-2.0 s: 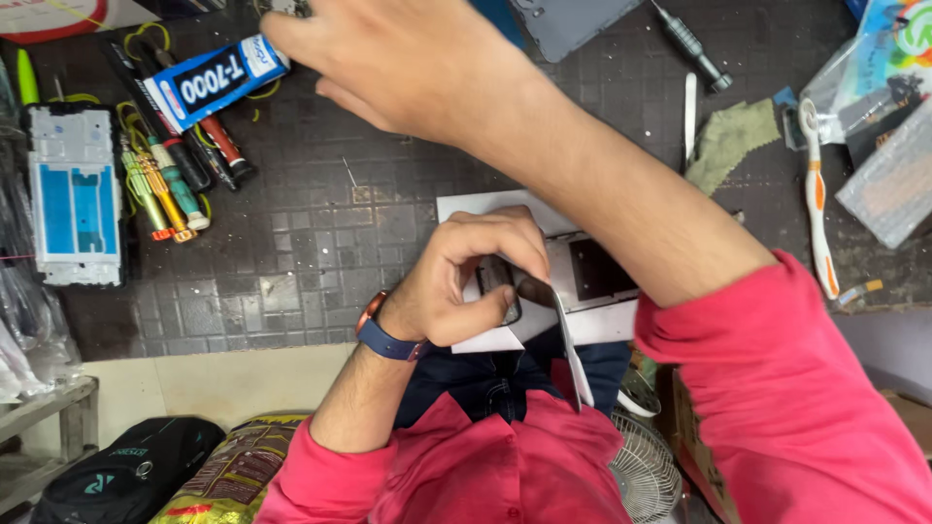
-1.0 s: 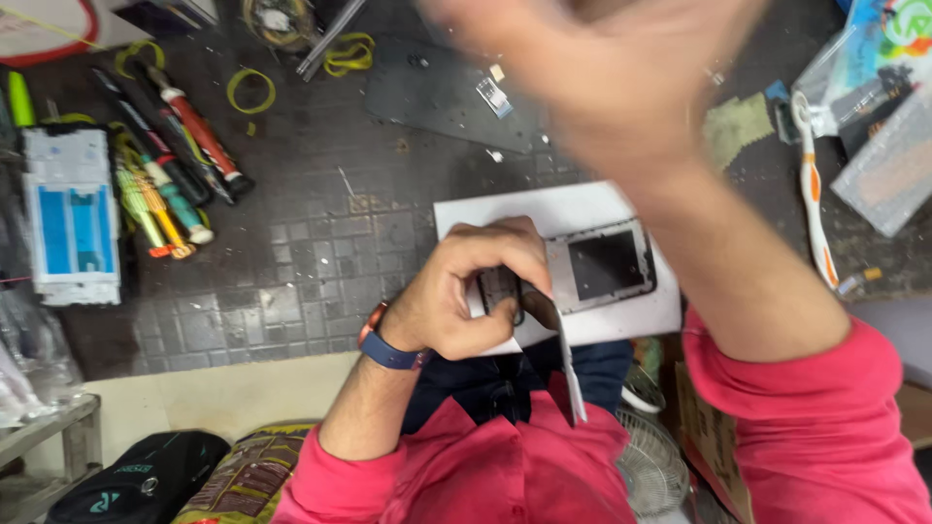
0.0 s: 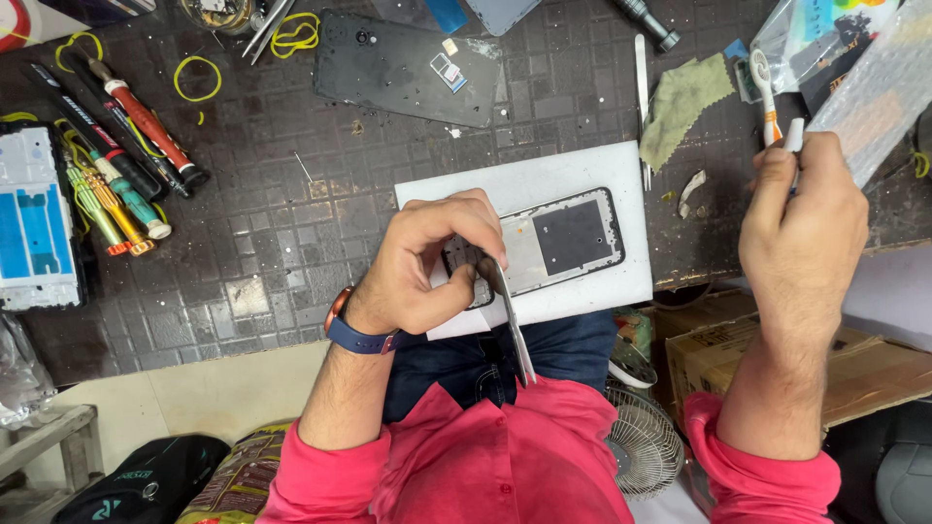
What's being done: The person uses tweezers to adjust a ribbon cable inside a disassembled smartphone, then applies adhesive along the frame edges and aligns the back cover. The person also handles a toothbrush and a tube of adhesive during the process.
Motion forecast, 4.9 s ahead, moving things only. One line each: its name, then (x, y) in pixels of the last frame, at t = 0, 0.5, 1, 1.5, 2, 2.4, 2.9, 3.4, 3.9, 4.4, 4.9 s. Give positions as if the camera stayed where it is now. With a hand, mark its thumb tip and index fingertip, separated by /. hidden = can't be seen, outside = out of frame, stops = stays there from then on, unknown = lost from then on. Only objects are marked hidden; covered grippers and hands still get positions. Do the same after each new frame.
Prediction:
blue and white adhesive tube: hidden hidden (771, 209) (815, 201) (750, 248) (630, 252) (650, 256) (746, 280) (780, 290) (768, 286) (713, 257)
small white tube cap: (794, 135) (726, 139) (725, 130) stops
black phone display panel: (513, 320) (504, 326) (499, 327) (493, 322) (486, 325) (483, 329) (485, 329) (537, 280) (546, 240) (547, 238) (473, 239)
white foam pad: (527, 239) (527, 239) (527, 239) (527, 239) (527, 239) (527, 239) (527, 239) (527, 239) (527, 239) (529, 232) (451, 231)
left hand: (461, 274)/(494, 261) (460, 274)/(488, 264) (459, 273)/(487, 266) (457, 273)/(483, 262) (458, 266)/(484, 261) (459, 265)/(481, 262) (460, 266)/(484, 260) (489, 269)/(527, 230) (558, 292)/(566, 193) (565, 287)/(569, 182) (497, 284)/(504, 189)
right hand: (777, 147)/(777, 156) (722, 152)/(728, 186) (753, 158)/(768, 152) (883, 241)/(883, 206) (731, 263)/(702, 246) (649, 242)/(605, 234) (751, 228)/(636, 244) (809, 251)/(744, 267) (834, 273)/(771, 286) (826, 277)/(780, 266) (721, 273)/(772, 265)

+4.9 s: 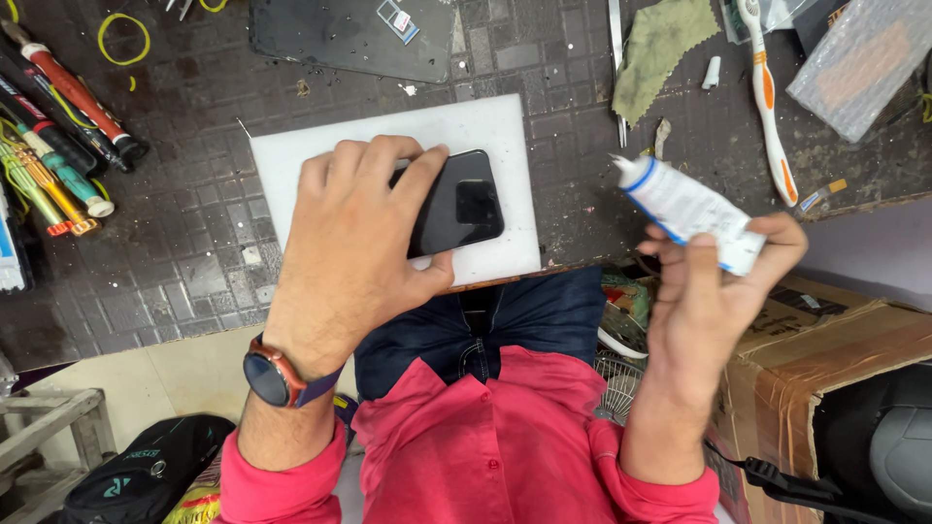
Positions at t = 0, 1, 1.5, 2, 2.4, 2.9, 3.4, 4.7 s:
blue and white adhesive tube: (692, 214) (583, 163) (576, 154) (575, 148) (585, 146) stops
black phone display panel: (419, 208) (391, 212) stops
metal tweezers: (617, 63) (617, 63) (610, 12) (596, 124) (586, 207) (581, 214) (584, 203) (618, 196)
left hand: (447, 256)/(442, 150) (585, 254)/(584, 185) (590, 283)/(601, 219) (581, 287)/(593, 218) (575, 288)/(590, 226) (569, 274)/(585, 228) (564, 275)/(589, 230) (549, 273)/(587, 227)
right hand: (700, 231)/(757, 219) (686, 125)/(691, 106) (615, 23)/(628, 31) unknown

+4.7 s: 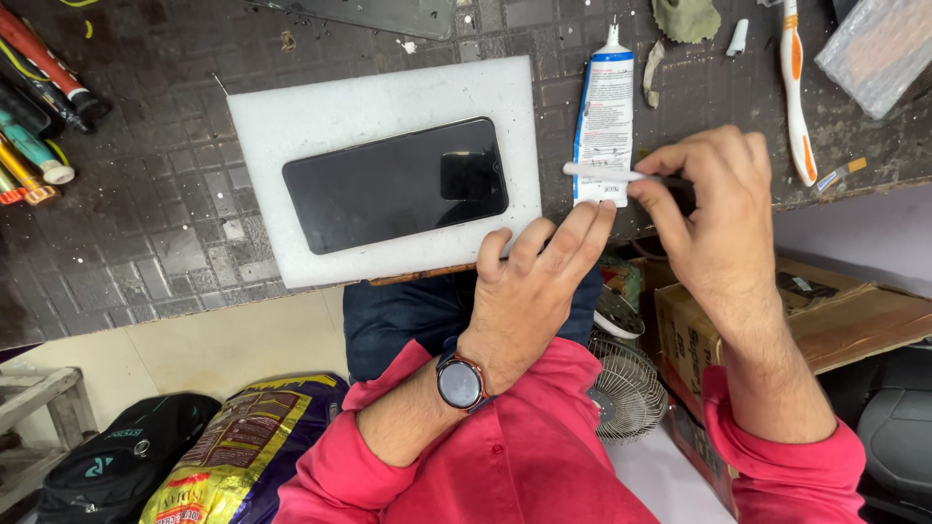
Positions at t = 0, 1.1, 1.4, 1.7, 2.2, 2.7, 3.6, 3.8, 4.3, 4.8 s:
metal tweezers: (635, 176) (605, 168) (598, 146) (597, 160) (580, 171) (573, 174) (572, 171) (579, 163) (573, 129) (594, 154)
right hand: (635, 182)/(655, 170) (630, 166)/(629, 167) (634, 146)/(629, 148) (626, 160)/(624, 159) (595, 177)/(607, 169) (597, 183)/(601, 171) (592, 182)/(597, 166) (595, 178)/(606, 167) (587, 142)/(598, 154) (615, 161)/(620, 157)

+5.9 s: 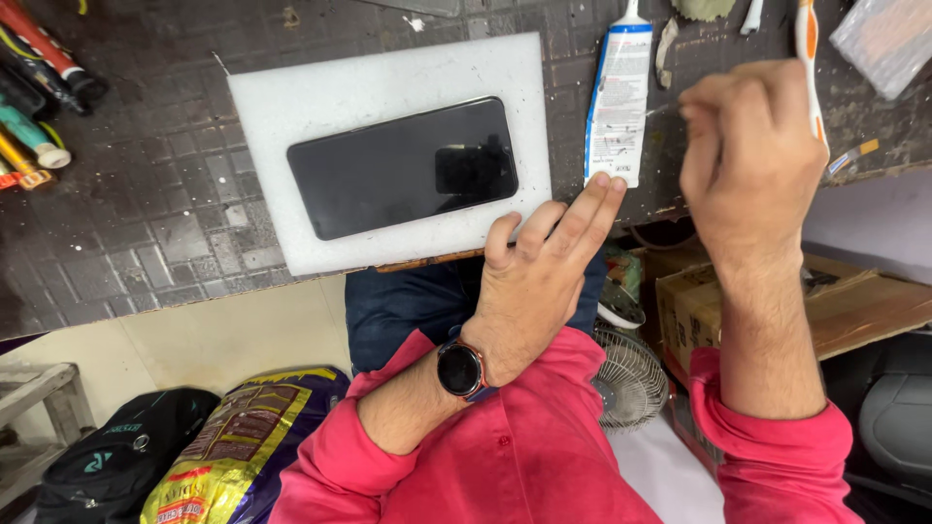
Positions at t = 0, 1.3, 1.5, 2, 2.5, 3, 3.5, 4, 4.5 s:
blue and white adhesive tube: (619, 100) (719, 97) (736, 93) (732, 101) (744, 113) (752, 120) (784, 145) (589, 156) (536, 154)
black phone display panel: (402, 167) (431, 162) (456, 162) (473, 155) (482, 158) (472, 160) (399, 214) (380, 231) (394, 239)
white foam pad: (396, 154) (415, 155) (443, 156) (456, 148) stops
left hand: (565, 253)/(617, 185) (473, 212)/(448, 100) (499, 208)/(479, 97) (517, 203)/(501, 82) (524, 210)/(507, 91) (504, 227)/(473, 77) (437, 264)/(378, 96) (419, 281)/(354, 121) (413, 277)/(364, 134)
right hand: (707, 98)/(706, 96) (706, 116)/(724, 138) (720, 122)/(734, 137) (721, 131)/(733, 146) (735, 139)/(755, 138) (749, 143)/(773, 142) (810, 153)/(783, 144) (589, 162)/(604, 138) (537, 158)/(543, 138)

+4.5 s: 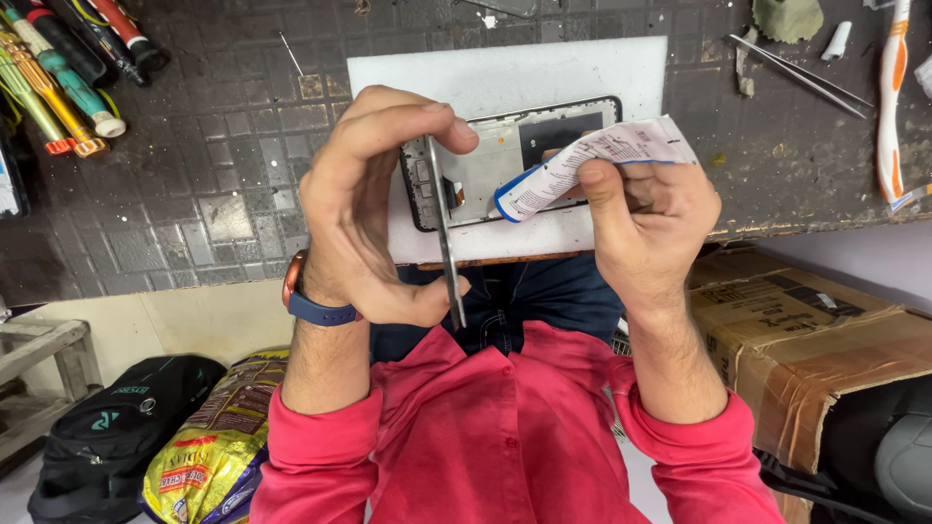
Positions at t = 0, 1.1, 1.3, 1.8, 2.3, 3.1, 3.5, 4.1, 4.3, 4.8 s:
blue and white adhesive tube: (590, 157) (613, 163) (625, 161) (653, 158) (673, 156) (706, 152) (725, 152) (751, 151) (757, 151) (766, 146)
black phone display panel: (444, 230) (437, 225) (434, 223) (429, 222) (425, 220) (420, 218) (416, 217) stops
left hand: (464, 270)/(438, 121) (459, 265)/(433, 117) (460, 264)/(429, 119) (463, 268)/(427, 118) (463, 273)/(423, 118) (464, 274)/(419, 116) (464, 272)/(417, 112) (460, 271)/(415, 116) (459, 277)/(416, 109) (460, 272)/(417, 108)
right hand: (592, 162)/(598, 142) (614, 164)/(623, 147) (626, 164)/(631, 150) (652, 162)/(658, 150) (677, 162)/(686, 149) (711, 160)/(723, 147) (731, 160)/(743, 145) (753, 162)/(774, 143) (759, 159)/(775, 147) (767, 155)/(786, 141)

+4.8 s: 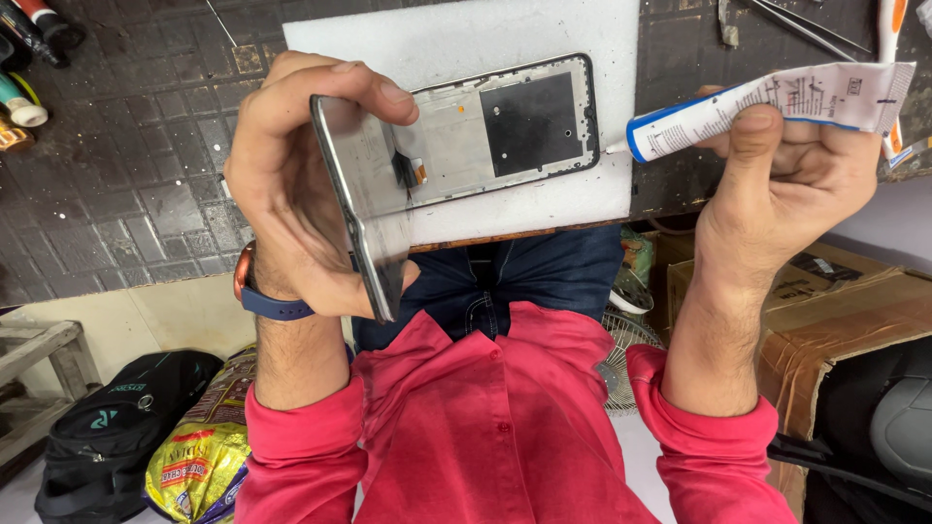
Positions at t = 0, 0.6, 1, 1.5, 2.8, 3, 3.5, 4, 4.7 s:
blue and white adhesive tube: (760, 105) (529, 205) (469, 217) (471, 203) (507, 192) (511, 193) (518, 194) (530, 187) (552, 181)
black phone display panel: (363, 204) (374, 217) (381, 227) (381, 228) (379, 224) (375, 222) (370, 221) (369, 220) (363, 218)
left hand: (423, 261)/(355, 79) (428, 276)/(358, 103) (423, 268)/(359, 105) (422, 267)/(359, 103) (425, 266)/(358, 109) (424, 268)/(358, 109) (425, 273)/(355, 109) (422, 276)/(350, 106) (419, 275)/(348, 104)
right hand: (760, 115)/(784, 98) (536, 209)/(561, 183) (476, 224)/(477, 198) (474, 207)/(478, 193) (510, 188)/(514, 191) (516, 190)/(520, 193) (519, 191)/(527, 194) (534, 185)/(538, 188) (561, 178)/(564, 185)

